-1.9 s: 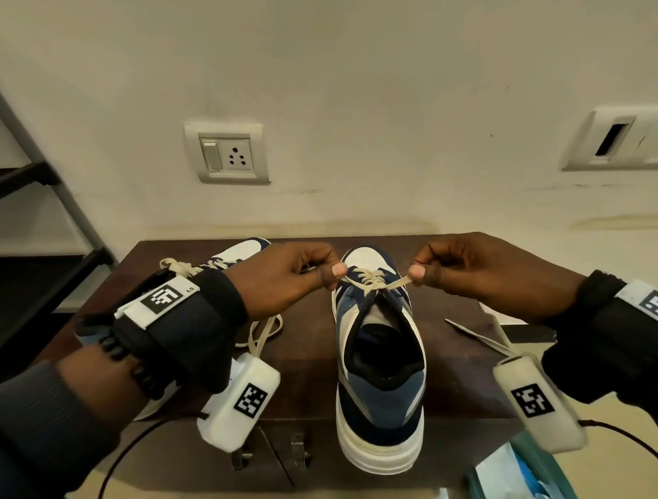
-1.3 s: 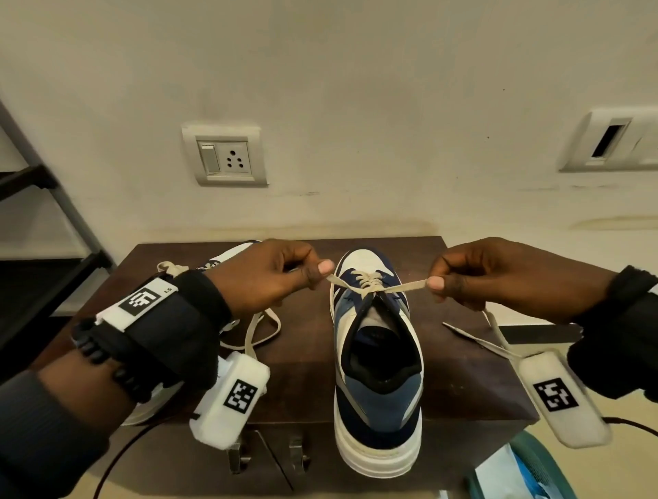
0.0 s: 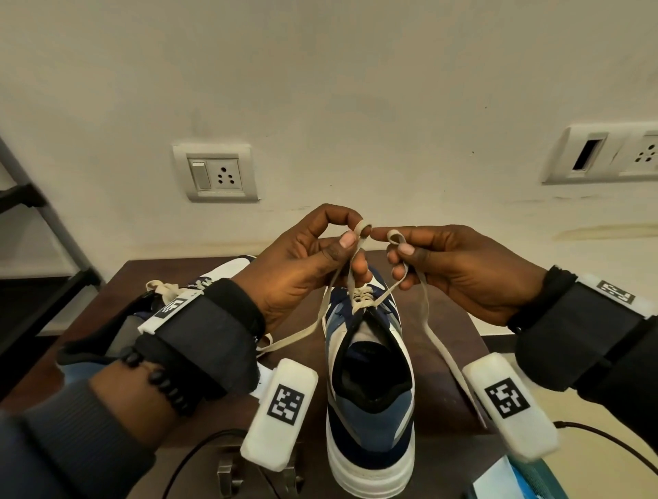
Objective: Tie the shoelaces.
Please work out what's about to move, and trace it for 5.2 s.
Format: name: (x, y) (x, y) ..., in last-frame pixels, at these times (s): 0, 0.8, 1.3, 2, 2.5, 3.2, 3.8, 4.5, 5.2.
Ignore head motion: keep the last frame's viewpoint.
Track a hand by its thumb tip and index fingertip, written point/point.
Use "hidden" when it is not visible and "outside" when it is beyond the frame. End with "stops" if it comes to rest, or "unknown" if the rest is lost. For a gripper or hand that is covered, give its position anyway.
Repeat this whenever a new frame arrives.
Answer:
cream shoelace: (366, 293) (365, 290) (372, 269) (374, 267) (372, 252) (370, 251) (367, 252) (367, 257) (367, 273)
left hand: (353, 238)/(363, 233) (347, 202)/(369, 180) (369, 206)/(382, 199) (370, 193)/(373, 204) (371, 178)/(374, 202) (375, 220)/(347, 232) (355, 215)/(375, 230) (374, 218)/(346, 235) (370, 224)/(342, 244)
right hand: (401, 246)/(374, 235) (406, 222)/(378, 224) (393, 216)/(391, 205) (382, 220)/(392, 202) (392, 190)/(392, 200) (377, 191)/(378, 216) (385, 203)/(386, 216) (375, 182)/(376, 209) (376, 244)/(364, 253)

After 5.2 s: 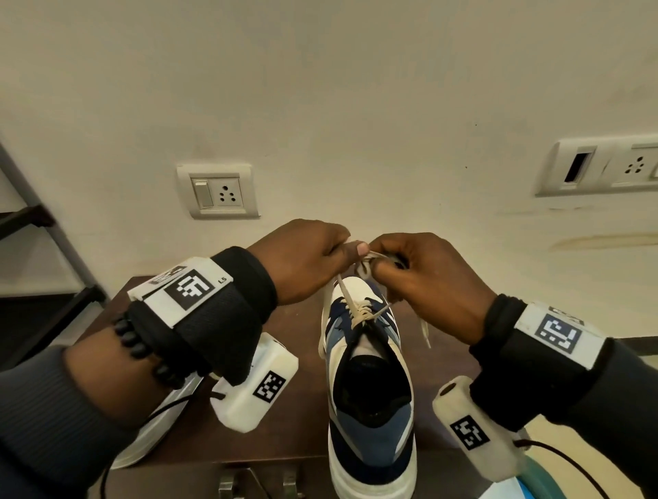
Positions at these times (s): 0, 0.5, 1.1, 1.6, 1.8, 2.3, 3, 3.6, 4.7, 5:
cream shoelace: (363, 288) (359, 279) (364, 266) (367, 269) (364, 273) (366, 298) (364, 307) (365, 309) (366, 320) (366, 317)
left hand: (365, 241)/(338, 260) (358, 224)/(340, 257) (360, 215)/(356, 242) (364, 235)/(353, 259) (354, 245)/(347, 267) (355, 299)/(333, 296) (356, 292)/(340, 297) (336, 289)/(315, 312) (339, 302)/(318, 311) (321, 281)/(317, 307)
right hand: (371, 259)/(360, 268) (369, 276)/(383, 237) (402, 217)/(397, 220) (417, 192)/(414, 209) (419, 195)/(416, 218) (400, 255)/(392, 265) (370, 305)/(341, 302) (397, 287)/(408, 315) (410, 285)/(418, 311) (410, 304)/(410, 318)

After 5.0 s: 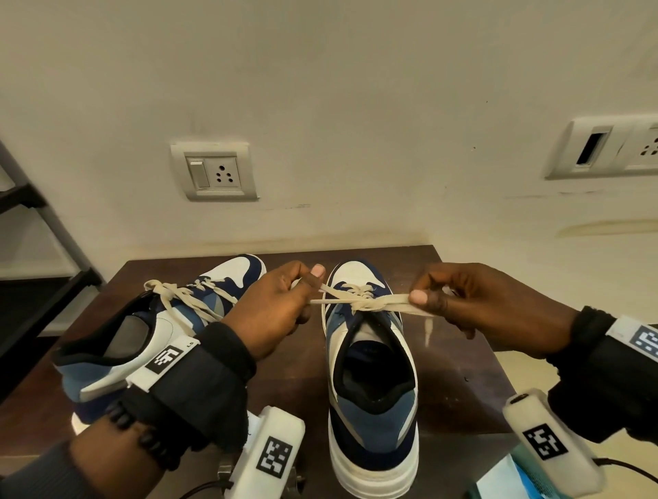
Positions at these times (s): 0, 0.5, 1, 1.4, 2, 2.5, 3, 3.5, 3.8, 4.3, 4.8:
left hand: (321, 264)/(317, 291) (320, 273)/(313, 290) (322, 276)/(307, 297) (322, 244)/(302, 251) (326, 294)/(318, 301) (342, 312)/(343, 305) (326, 288)/(341, 286) (348, 331)/(348, 305) (352, 302)/(352, 304) (331, 272)/(308, 290) (317, 278)/(298, 295)
right hand: (416, 287)/(415, 302) (416, 299)/(410, 289) (417, 317)/(433, 335) (436, 299)/(452, 316) (417, 326)/(438, 339) (420, 314)/(430, 324) (418, 310)/(432, 321) (417, 311)/(430, 321) (416, 313)/(439, 324) (431, 315)/(454, 331) (442, 336)/(471, 347)

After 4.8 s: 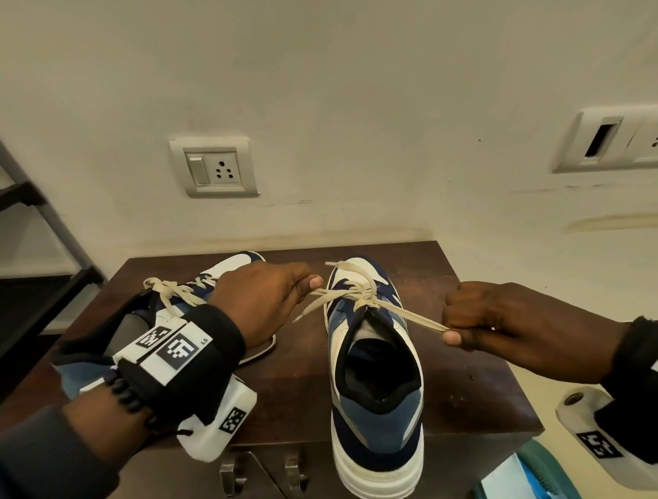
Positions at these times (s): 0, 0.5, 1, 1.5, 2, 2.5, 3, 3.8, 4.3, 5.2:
blue and white sneaker: (375, 368) (375, 368) (375, 368) (375, 368) (375, 368) (375, 368) (375, 368) (383, 364) (385, 353) (365, 335)
blue and white sneaker: (149, 321) (149, 321) (149, 321) (149, 321) (149, 321) (149, 321) (149, 321) (149, 321) (149, 321) (148, 357)
cream shoelace: (366, 296) (366, 296) (365, 295) (365, 294) (367, 294) (364, 298) (368, 300) (390, 280) stops
left hand: (319, 275)/(299, 292) (308, 259)/(308, 260) (341, 297)/(350, 291) (352, 284)/(344, 271) (304, 267)/(318, 266) (317, 298)/(320, 304) (312, 303)/(305, 307) (364, 334)/(348, 328) (340, 302)/(338, 312) (124, 303)/(102, 323)
right hand: (448, 335)/(478, 345) (440, 329)/(415, 320) (385, 295)/(378, 283) (396, 322)/(392, 318) (394, 294)/(390, 298) (390, 310)/(382, 306) (413, 302)/(399, 318) (390, 333)/(383, 300) (434, 283)/(420, 301) (281, 334)/(268, 347)

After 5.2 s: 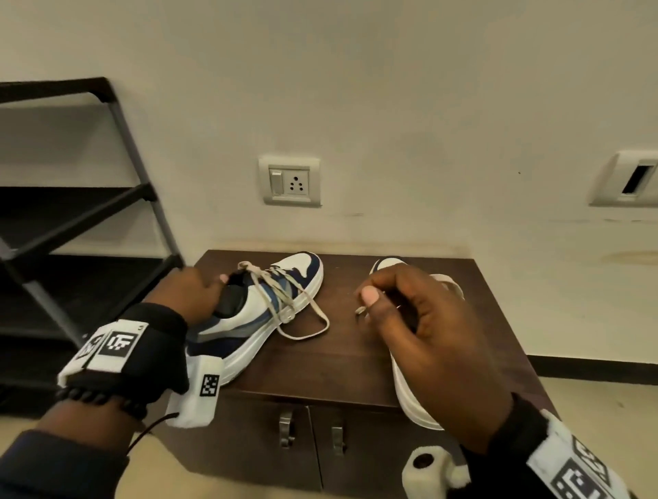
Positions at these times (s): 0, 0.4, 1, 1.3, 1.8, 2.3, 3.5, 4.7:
blue and white sneaker: (250, 314) (276, 344) (267, 335) stops
cream shoelace: (272, 285) (272, 285) (267, 278) (262, 270) (277, 265) (264, 256) (269, 261) (220, 282)
left hand: (226, 277)/(206, 291) (256, 302)/(247, 326) (269, 276)/(268, 273) (252, 257)/(248, 248) (277, 290)/(282, 272) (256, 264)/(254, 238) (255, 256)/(262, 243) (36, 176)/(101, 187)
right hand: (367, 291)/(358, 299) (318, 284)/(310, 276) (276, 276)/(276, 277) (280, 268)/(279, 261) (289, 242)/(283, 239) (289, 247)/(283, 237) (307, 234)/(303, 236) (286, 241)/(280, 225)

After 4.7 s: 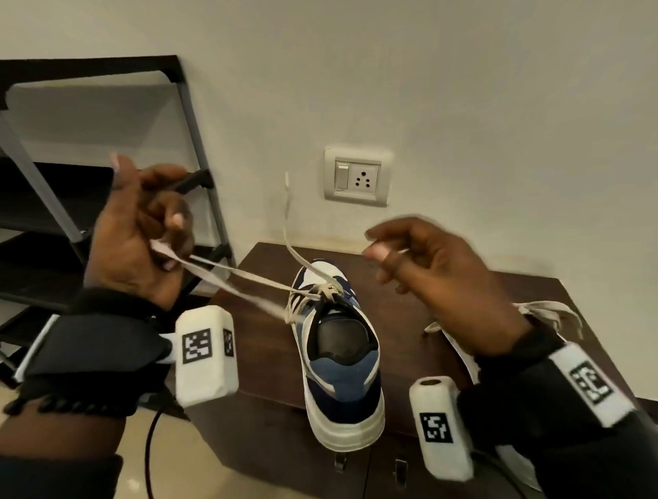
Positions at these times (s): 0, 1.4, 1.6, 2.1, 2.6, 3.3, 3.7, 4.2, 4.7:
cream shoelace: (298, 290) (331, 291) (310, 299) (316, 299) (309, 290) (316, 291) (321, 292) stops
left hand: (117, 158)/(182, 173) (306, 287)/(314, 290) (260, 319)/(263, 320) (315, 294)/(330, 285) (280, 236)/(283, 221) (283, 251)/(294, 254) (308, 296)/(301, 293) (307, 274)/(307, 278) (322, 265)/(323, 266)
right hand: (379, 249)/(371, 229) (491, 190)/(485, 220) (487, 208)/(493, 212) (362, 289)/(348, 262) (352, 297)/(347, 301) (350, 290)/(348, 295) (344, 288)/(343, 285) (397, 270)/(395, 275) (371, 286)/(378, 298)

